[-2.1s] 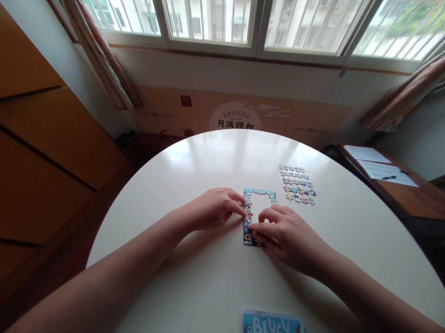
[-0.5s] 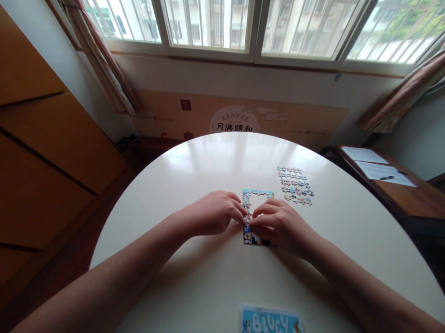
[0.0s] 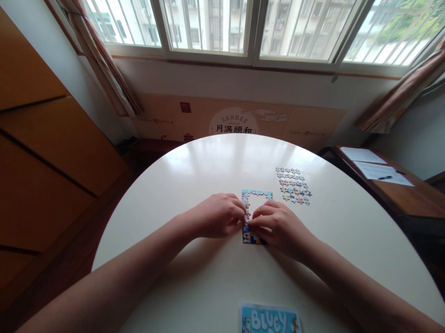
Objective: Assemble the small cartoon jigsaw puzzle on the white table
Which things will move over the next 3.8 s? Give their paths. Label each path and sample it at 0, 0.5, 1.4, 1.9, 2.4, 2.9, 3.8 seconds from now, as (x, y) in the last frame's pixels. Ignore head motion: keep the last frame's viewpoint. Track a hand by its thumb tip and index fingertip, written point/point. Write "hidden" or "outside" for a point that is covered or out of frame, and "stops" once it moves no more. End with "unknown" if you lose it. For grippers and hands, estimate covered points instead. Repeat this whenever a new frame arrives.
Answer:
left hand: (240, 220)/(248, 230) (247, 226)/(245, 225) (248, 210)/(245, 187) (229, 186)/(228, 177) (224, 183)/(223, 178) (226, 184)/(226, 180) (226, 184)/(225, 180)
right hand: (250, 227)/(248, 233) (249, 233)/(248, 234) (311, 179)/(305, 171) (322, 189)/(331, 174) (324, 206)/(330, 186) (324, 207)/(328, 187) (323, 206)/(326, 187)

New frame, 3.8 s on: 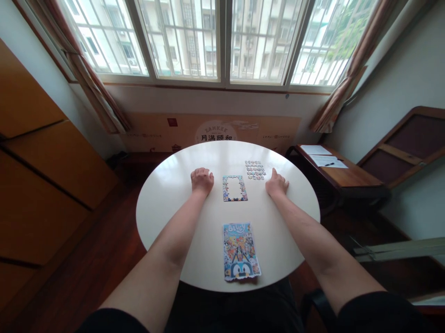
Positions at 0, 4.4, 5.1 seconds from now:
right hand: (272, 181)/(274, 170) (273, 180)/(275, 168) (256, 172)/(254, 171)

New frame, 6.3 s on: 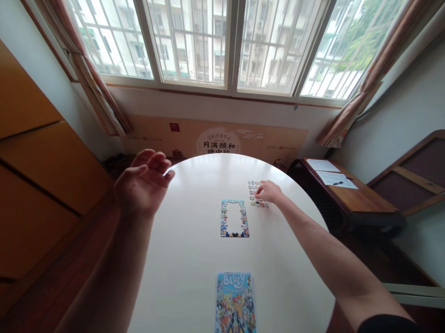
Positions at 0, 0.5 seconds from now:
light blue jigsaw piece: (257, 196) (243, 212)
left hand: (147, 164)/(149, 153) (224, 217)/(228, 217)
right hand: (257, 197)/(257, 196) (242, 213)/(242, 213)

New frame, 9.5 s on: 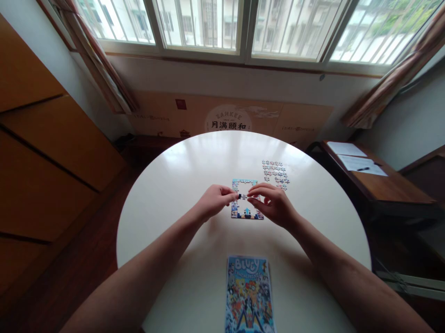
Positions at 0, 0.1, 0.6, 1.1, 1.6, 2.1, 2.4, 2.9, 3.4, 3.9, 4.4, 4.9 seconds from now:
dark multicolored jigsaw piece: (243, 196) (242, 198) (243, 209) (240, 211) (240, 210) (242, 212) (242, 212) (242, 212) (242, 212) (242, 212) hidden hidden
left hand: (240, 197)/(239, 202) (240, 198)/(240, 203) (232, 198)/(230, 186) (234, 204)/(230, 190) (234, 204)/(230, 190) (236, 203)/(233, 186) (239, 205)/(234, 186) unknown
right hand: (250, 200)/(247, 198) (248, 204)/(245, 201) (246, 211)/(243, 214) (244, 213)/(240, 217) (244, 214)/(241, 219) (254, 201)/(244, 203) (259, 205)/(248, 210) (258, 211)/(245, 216) (258, 210)/(248, 216) (259, 205)/(249, 210) (302, 171)/(294, 163) (296, 178)/(286, 167)

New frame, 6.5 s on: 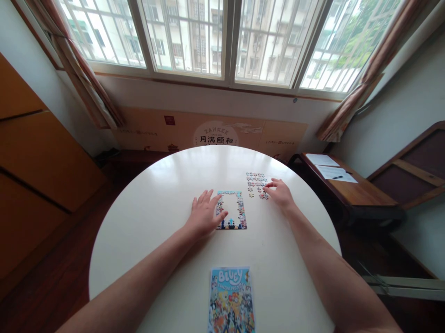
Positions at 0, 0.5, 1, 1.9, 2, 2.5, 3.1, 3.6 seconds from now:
black and white jigsaw piece: (265, 190) (248, 200) (234, 213) (235, 213) (235, 212) (241, 214) (239, 220) (238, 222)
left hand: (225, 211)/(220, 197) (228, 209)/(230, 202) (234, 216)/(235, 211) (233, 214)/(230, 213) (233, 214)/(230, 212) (229, 220)/(231, 219) (228, 223)/(230, 223) (227, 223)/(230, 223)
right hand: (265, 188)/(265, 188) (247, 196)/(248, 197) (234, 213)/(233, 206) (238, 214)/(235, 208) (238, 216)/(236, 209) (243, 217)/(241, 216) (243, 222)/(238, 221) (244, 223)/(238, 224)

